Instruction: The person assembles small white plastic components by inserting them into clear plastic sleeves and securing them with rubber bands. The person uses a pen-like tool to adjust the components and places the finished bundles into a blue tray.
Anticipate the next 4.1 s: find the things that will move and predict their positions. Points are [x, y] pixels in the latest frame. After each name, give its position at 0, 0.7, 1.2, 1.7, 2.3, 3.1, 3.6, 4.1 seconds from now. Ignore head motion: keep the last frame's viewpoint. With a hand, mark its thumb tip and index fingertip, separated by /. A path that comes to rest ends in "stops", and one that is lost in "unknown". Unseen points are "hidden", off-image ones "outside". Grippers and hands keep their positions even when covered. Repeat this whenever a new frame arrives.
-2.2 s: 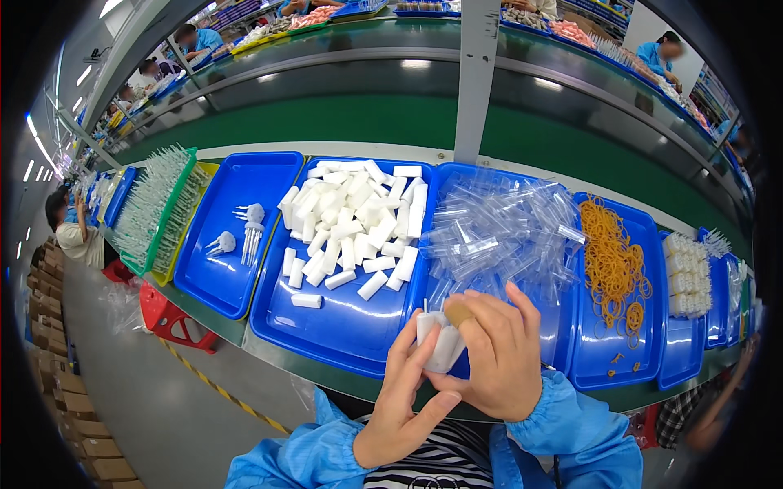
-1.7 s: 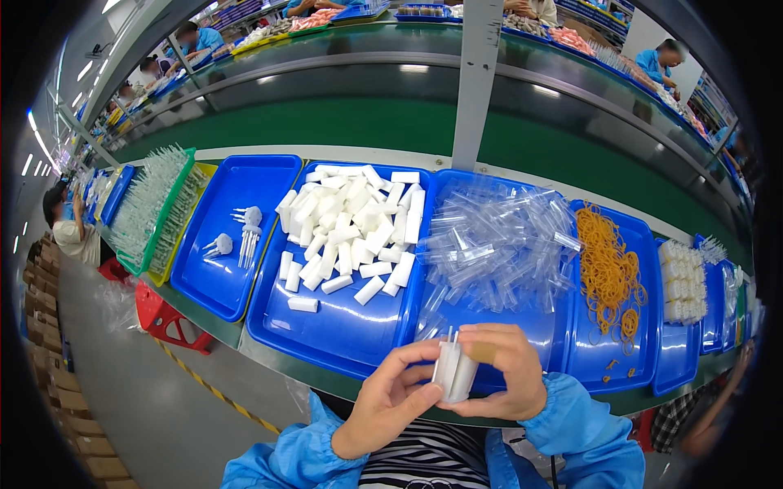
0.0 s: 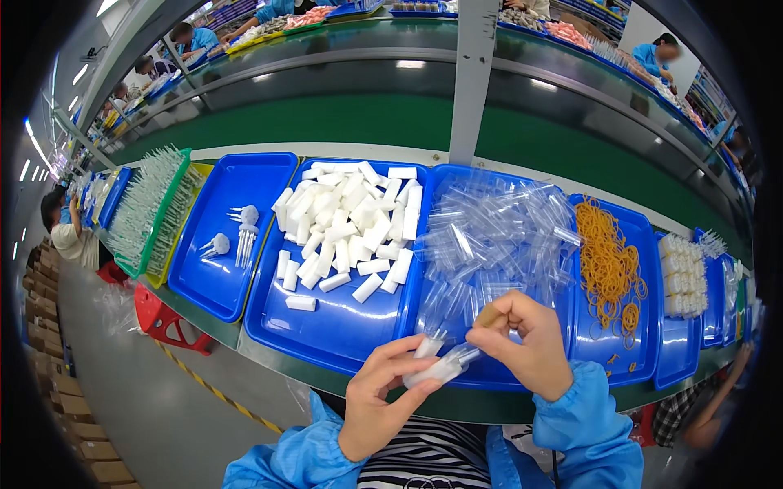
bundle of white components on a pronged base: [432, 364] [434, 361] [435, 364] [426, 366] [432, 361] [437, 346] [435, 363] [450, 380]
clear plastic sleeve: [465, 352] [483, 346] [476, 350] [452, 368] [459, 356] hidden hidden hidden
left hand: [434, 384]/[433, 362] [434, 381]/[432, 357] [434, 383]/[431, 359] [432, 378]/[431, 360] [431, 378]/[431, 354] [447, 387]/[432, 333] [420, 363]/[422, 323] [440, 381]/[450, 361]
right hand: [472, 334]/[489, 330] [480, 359]/[477, 335] [472, 358]/[471, 336] [458, 375]/[462, 354] [464, 369]/[461, 349] [427, 377]/[447, 300] [440, 389]/[447, 321] [446, 405]/[446, 344]

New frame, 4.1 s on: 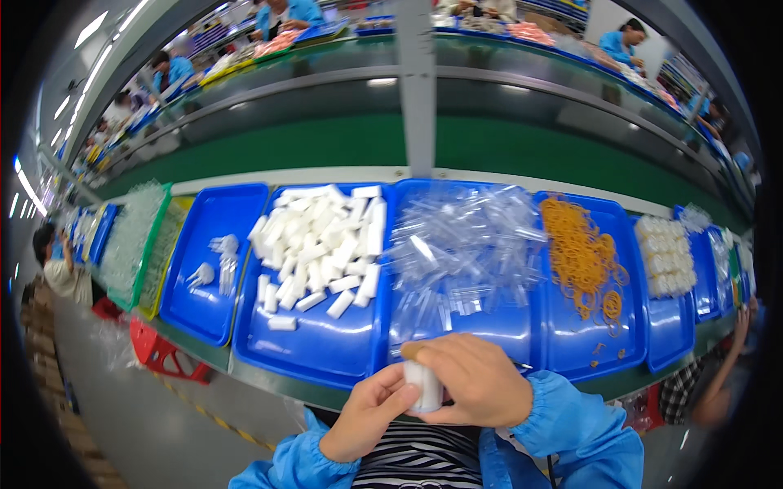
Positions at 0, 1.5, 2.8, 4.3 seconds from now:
bundle of white components on a pronged base: [422, 386] [454, 357] [454, 371] [425, 376]
left hand: [411, 388]/[424, 368] [477, 362]/[465, 346] [462, 391]/[456, 333] [454, 395]/[430, 328]
right hand: [421, 410]/[409, 352] [503, 364]/[504, 355] [453, 425]/[452, 327] [438, 408]/[431, 356]

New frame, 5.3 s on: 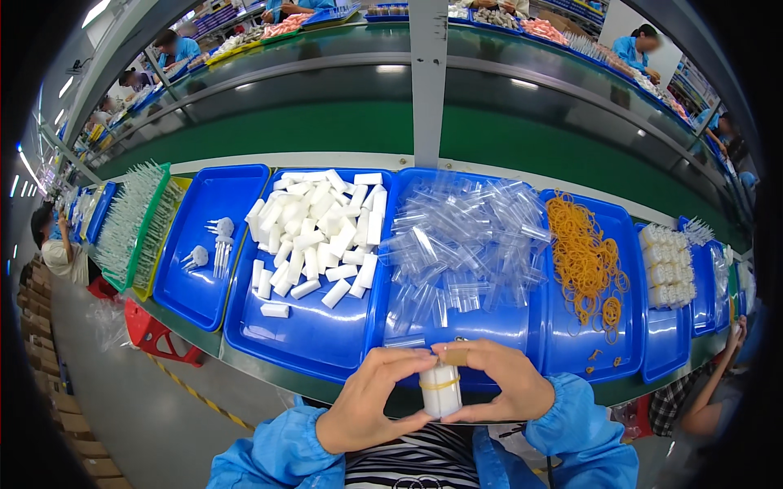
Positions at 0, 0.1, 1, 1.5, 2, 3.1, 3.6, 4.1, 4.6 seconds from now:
bundle of white components on a pronged base: [440, 388] [445, 383] [539, 372] [431, 393] [424, 400] [416, 388] [403, 364] [431, 368] [676, 325]
metal tweezers: [489, 362] [489, 362] [489, 362] [489, 362] [499, 360] [529, 334] [513, 338] [500, 342] [489, 347]
yellow rubber band: [440, 384] [445, 381] [525, 377] [430, 399] [417, 410] [409, 393] [400, 368] [423, 383] hidden
left hand: [429, 414]/[430, 361] [435, 412]/[436, 349] [473, 422]/[485, 355] [431, 414]/[436, 362] [443, 420]/[434, 374] [439, 414]/[426, 355] [418, 386]/[397, 330] [433, 392]/[424, 342] [418, 381]/[422, 341]
right hand: [449, 420]/[440, 359] [452, 418]/[447, 354] [519, 393]/[553, 348] [495, 369]/[498, 355] [473, 378]/[481, 355] [518, 337]/[525, 323] [502, 342]/[505, 329] [468, 375]/[475, 323] [674, 326]/[691, 321]

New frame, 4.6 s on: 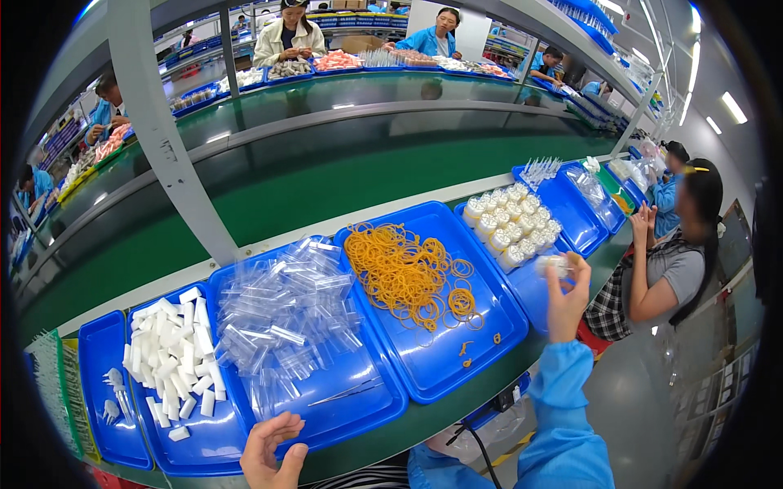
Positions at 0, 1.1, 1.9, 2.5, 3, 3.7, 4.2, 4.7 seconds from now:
white pronged plastic base: [110, 411] [116, 400] [210, 468] [240, 464] [225, 467] [213, 466] [228, 465] [212, 474]
white wedge-shaped piece: [187, 408] [187, 408] [207, 432] [222, 448] [218, 460] [206, 457] [226, 459] hidden
white wedge-shaped piece: hidden hidden hidden [214, 401] [214, 401] [217, 419] [220, 433] [226, 462]
left hand: [302, 447]/[285, 414] [117, 398]/[112, 397] [243, 478]/[226, 473] [274, 478]/[262, 468] [259, 479]/[241, 478] [247, 477]/[229, 473] [259, 482]/[254, 476] [248, 478]/[219, 475]
right hand: [551, 269]/[569, 254] [488, 237]/[478, 213] [238, 422]/[222, 409] [253, 422]/[238, 415] [244, 431]/[215, 423] [233, 410]/[224, 405] [216, 424]/[205, 414] [233, 474]/[207, 455]

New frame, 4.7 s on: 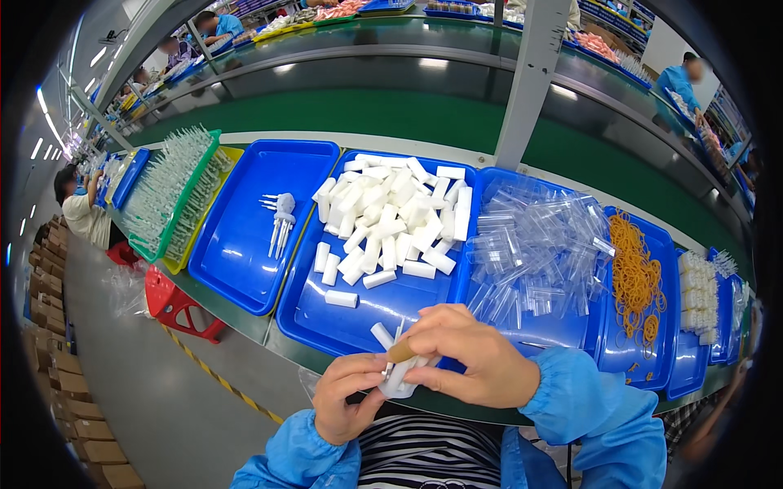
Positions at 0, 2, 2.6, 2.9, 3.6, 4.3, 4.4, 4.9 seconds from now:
white pronged plastic base: [399, 375] [396, 370] [370, 361] [350, 348] [404, 359] [401, 372] [386, 368] [316, 350]
white wedge-shaped piece: [383, 336] [411, 351] hidden hidden hidden hidden hidden hidden
white wedge-shaped piece: [379, 279] [379, 279] [379, 279] [391, 303] [414, 352] [409, 366] [389, 359] hidden
white wedge-shaped piece: [341, 298] [341, 298] [341, 298] [341, 298] [341, 298] [341, 298] [341, 298] [368, 297]
left hand: [395, 385]/[376, 373] [384, 396]/[407, 388] [370, 379]/[357, 369] [360, 370]/[360, 358] [397, 388]/[415, 373] [399, 384]/[385, 377] [387, 383]/[372, 378] [324, 368]/[318, 360]
right hand: [412, 382]/[396, 349] [416, 353]/[413, 330] [386, 322]/[379, 295] [390, 310]/[385, 298] [423, 348]/[417, 320] [411, 382]/[405, 354] [393, 367]/[386, 336] [358, 320]/[350, 307]

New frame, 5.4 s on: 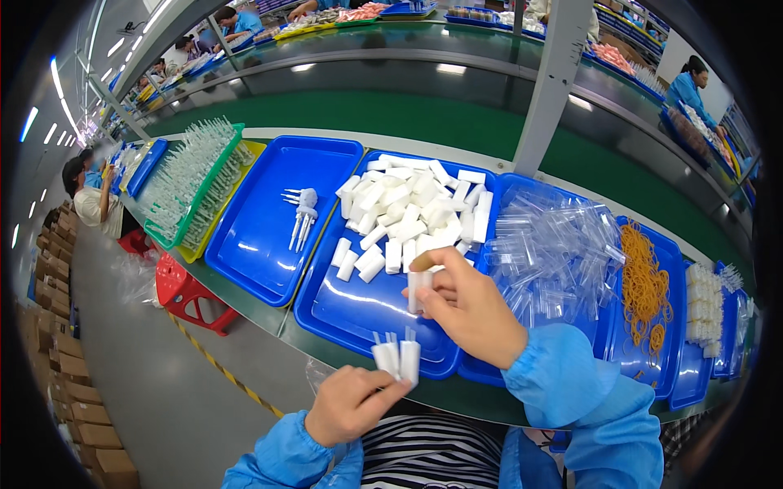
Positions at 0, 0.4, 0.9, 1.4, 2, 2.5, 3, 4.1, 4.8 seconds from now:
white pronged plastic base: [398, 366] [438, 370] [470, 358] [438, 340] [471, 364] [462, 361] [461, 354] [482, 364] [506, 357]
white wedge-shaped piece: [417, 292] [457, 362] [486, 353] hidden hidden hidden hidden hidden hidden
clear plastic sleeve: hidden hidden hidden [484, 341] [520, 331] [495, 358] [493, 349] [495, 373] hidden
left hand: [389, 396]/[407, 381] [416, 403]/[442, 391] [451, 388]/[454, 360] [437, 361]/[435, 330] [469, 385]/[469, 364] [462, 381]/[463, 359] [458, 380]/[462, 351] [477, 391]/[484, 360] [501, 383]/[506, 355]
right hand: [418, 293]/[417, 277] [453, 359]/[449, 336] [473, 373]/[477, 344] [508, 354]/[500, 344] [517, 346]/[530, 309] [491, 366]/[507, 331] [493, 358]/[502, 323] [600, 307]/[609, 288] [539, 347]/[546, 305]

